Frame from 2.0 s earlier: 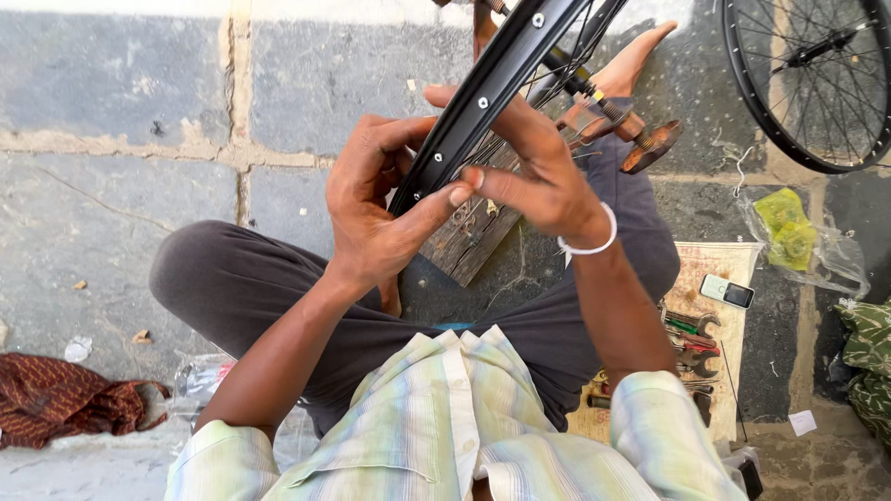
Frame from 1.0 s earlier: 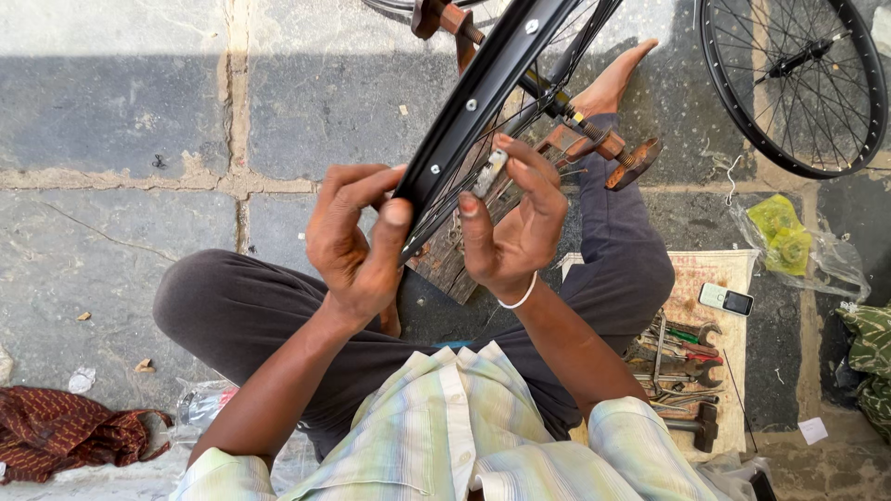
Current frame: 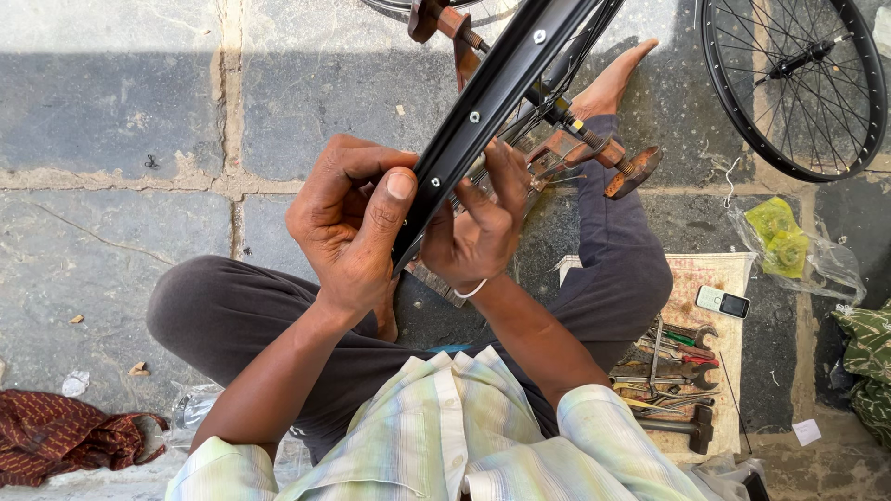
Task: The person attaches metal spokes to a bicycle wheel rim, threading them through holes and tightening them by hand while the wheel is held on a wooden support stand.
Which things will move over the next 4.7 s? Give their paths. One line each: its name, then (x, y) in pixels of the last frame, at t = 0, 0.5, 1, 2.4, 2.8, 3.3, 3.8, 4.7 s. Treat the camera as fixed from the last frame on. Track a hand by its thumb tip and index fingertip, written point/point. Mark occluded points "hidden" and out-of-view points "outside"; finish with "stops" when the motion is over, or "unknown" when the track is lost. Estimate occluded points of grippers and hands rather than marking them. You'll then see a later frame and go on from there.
black spoked bicycle wheel: (490, 100) (500, 103) (496, 95) (498, 148) (422, 176) (419, 180) (449, 180) (447, 181)
small round metal spoke wrench: (462, 180) (464, 176) (467, 173) (585, 95) (505, 245) (497, 258) (487, 254) (443, 228)
left hand: (399, 178)/(404, 166) (419, 169)/(430, 187) (413, 159)/(413, 167) (457, 127)/(455, 120) (275, 172)/(301, 176) (423, 206)/(406, 188) (409, 199)/(407, 201) (416, 198)/(408, 201)
right hand: (439, 187)/(468, 173) (448, 187)/(496, 158) (447, 194)/(480, 141) (572, 126)/(584, 105) (500, 258)/(502, 263) (491, 257)/(495, 263) (480, 258)/(488, 261) (437, 239)/(443, 228)

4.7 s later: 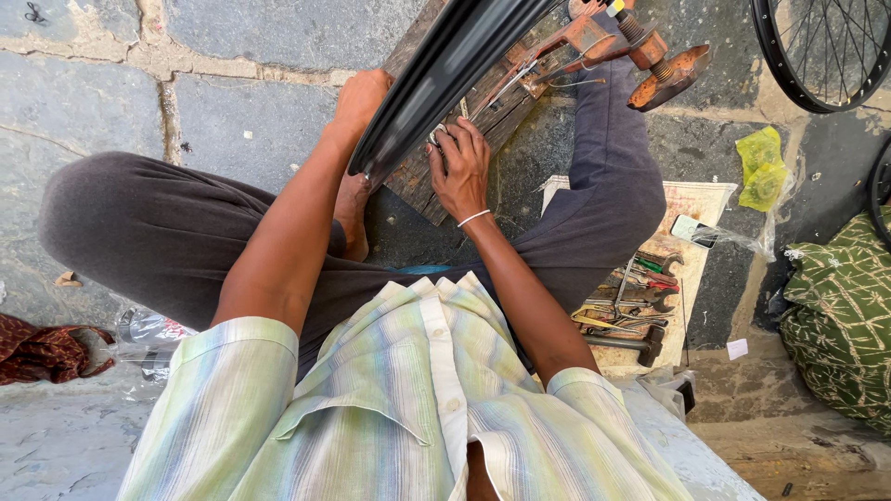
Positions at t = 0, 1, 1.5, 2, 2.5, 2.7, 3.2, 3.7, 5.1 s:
black spoked bicycle wheel: (443, 70) (405, 95) (406, 94) (463, 70) (575, 17) (580, 20) (582, 44) (588, 24) (396, 112)
small round metal spoke wrench: (439, 135) (432, 142) (431, 140) (442, 150) (474, 164) (488, 171) (530, 190) (556, 123) hidden
left hand: (403, 90)/(393, 92) (386, 195)/(373, 178) (389, 191)/(379, 179) (409, 190)/(384, 121) (498, 166)/(467, 86) (499, 177)/(468, 101) (519, 195)/(511, 73) (531, 177)/(482, 51) (373, 217)/(370, 212)
right hand: (431, 148)/(438, 134) (428, 155)/(433, 142) (425, 154)/(432, 141) (434, 170)/(461, 138) (499, 142)/(484, 56) (487, 132)/(497, 75) (495, 128)/(535, 100) (500, 72)/(567, 75) (433, 150)/(460, 184)

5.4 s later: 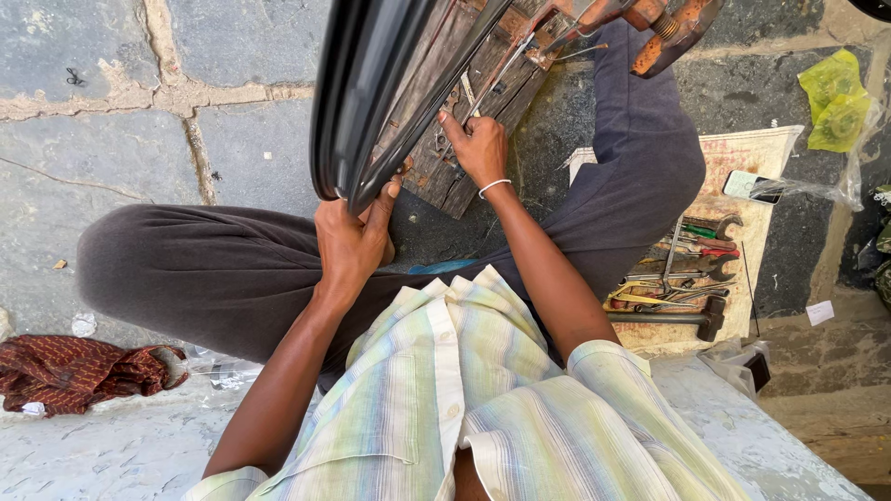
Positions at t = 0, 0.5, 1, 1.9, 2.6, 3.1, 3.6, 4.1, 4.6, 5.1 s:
black spoked bicycle wheel: (387, 84) (379, 81) (383, 77) (378, 72) outside outside outside (462, 33) (386, 93) (372, 101)
small round metal spoke wrench: hidden hidden hidden (464, 118) hidden hidden hidden (594, 49) hidden hidden
left hand: (394, 187)/(389, 171) (393, 185)/(385, 170) (389, 163)/(278, 73) (360, 196)/(334, 166) (427, 160)/(368, 83) (448, 182)/(403, 63) (453, 165)/(367, 37) (327, 216)/(337, 114) (327, 178)/(332, 170) (396, 195)/(389, 182)
right hand: (440, 115)/(470, 147) (438, 116)/(470, 147) (440, 117)/(470, 148) (444, 129)/(466, 126) (420, 124)/(397, 52) (417, 119)/(443, 80) (457, 36)/outside (570, 88)/(569, 69) (443, 125)/(473, 156) (443, 122)/(471, 153)

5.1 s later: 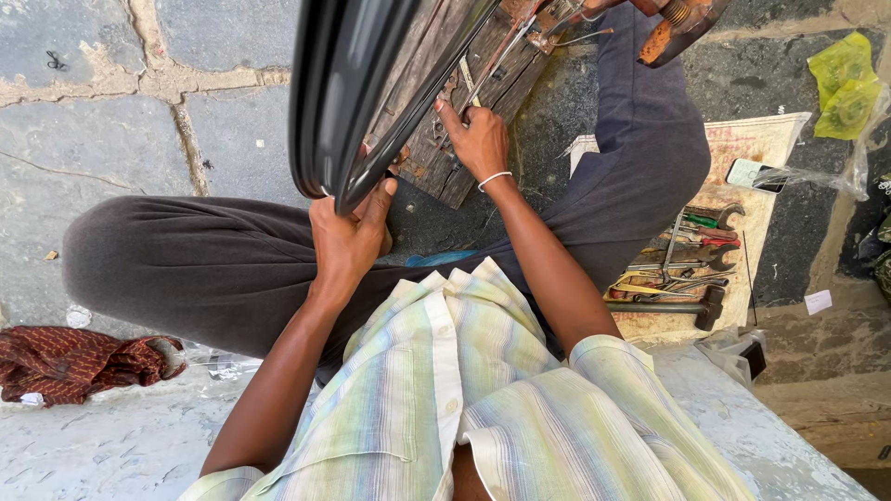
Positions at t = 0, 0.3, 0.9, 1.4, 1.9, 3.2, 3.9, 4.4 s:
black spoked bicycle wheel: (365, 84) (370, 83) (382, 85) (372, 80) (375, 72) (453, 13) (460, 21) (464, 12)
small round metal spoke wrench: hidden hidden hidden hidden (465, 124) (471, 59) hidden hidden
left hand: (391, 184)/(383, 170) (389, 181)/(386, 168) (309, 165)/(216, 99) (388, 176)/(337, 134) (373, 185)/(356, 174) (430, 190)/(337, 61) (437, 187)/(360, 67) (441, 188)/(366, 68)
right hand: (440, 106)/(469, 140) (440, 107)/(471, 138) (442, 106)/(472, 138) (437, 106)/(470, 140) (442, 110)/(470, 128) (435, 89)/(442, 23) (373, 77)/(394, 19) (428, 149)/(410, 18)

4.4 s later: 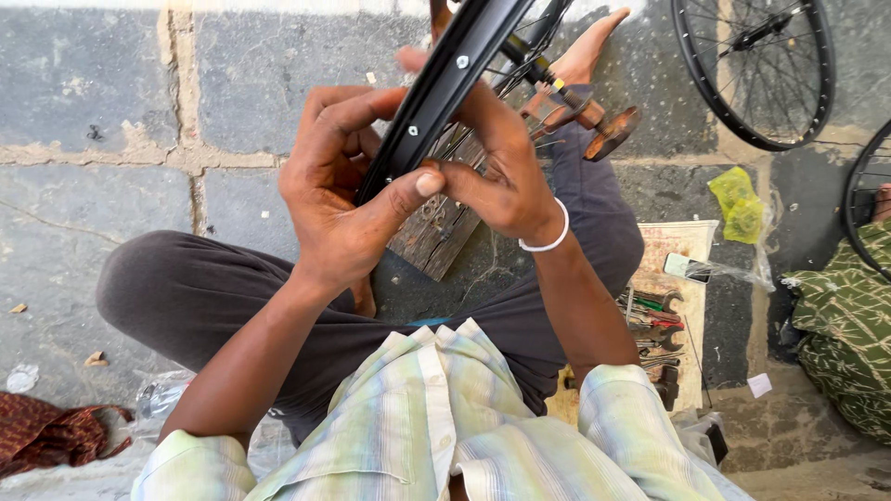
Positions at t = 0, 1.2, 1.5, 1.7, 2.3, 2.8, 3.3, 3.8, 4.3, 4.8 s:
black spoked bicycle wheel: (457, 77) (555, 17) outside (427, 123) (355, 168) (355, 171) (362, 169) (416, 142) (389, 154) (398, 138)
small round metal spoke wrench: hidden hidden (590, 62) (481, 201) hidden hidden hidden hidden hidden hidden
left hand: (437, 177)/(397, 104) (491, 133)/(473, 41) (485, 107)/(455, 33) (295, 175)/(336, 181) (348, 247)/(341, 233) (370, 252)/(363, 233) (374, 246)/(362, 229) (366, 196)/(328, 127) (387, 204)/(342, 162) (415, 148)/(395, 103)
right hand: (428, 159)/(428, 75) (475, 115)/(488, 74) (573, 115)/(576, 93) (479, 195)/(478, 207) (408, 205)/(431, 235) (410, 205)/(432, 236) stops

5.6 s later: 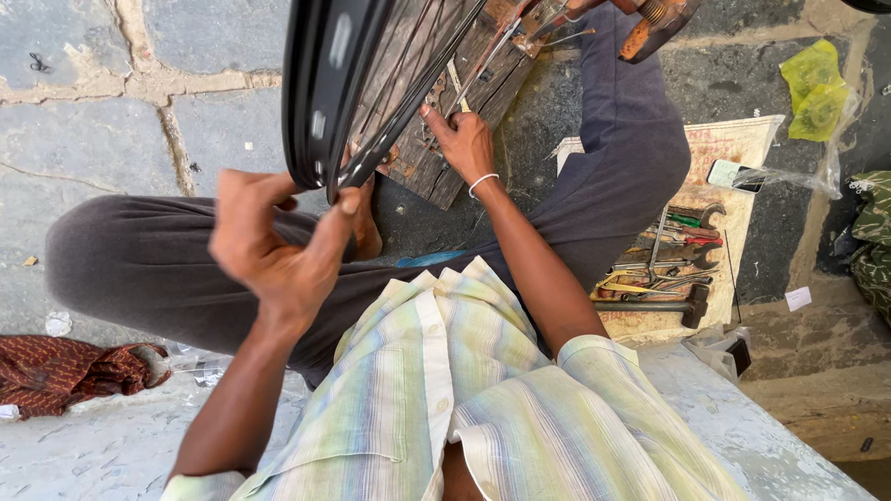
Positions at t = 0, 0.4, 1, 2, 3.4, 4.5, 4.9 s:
black spoked bicycle wheel: (359, 77) (361, 68) (358, 77) outside (434, 67) (356, 100) (365, 101)
left hand: (344, 190)/(314, 178) (380, 136)/(300, 62) (370, 176)/(353, 149) (439, 169)/(381, 97) (298, 145)/(326, 118) (392, 193)/(372, 168) (381, 193)/(367, 184)
right hand: (425, 113)/(459, 143) (427, 111)/(460, 144) (429, 112)/(459, 142) (425, 148)/(385, 38) (538, 90)/(535, 82) (431, 118)/(461, 153) (430, 118)/(458, 149)

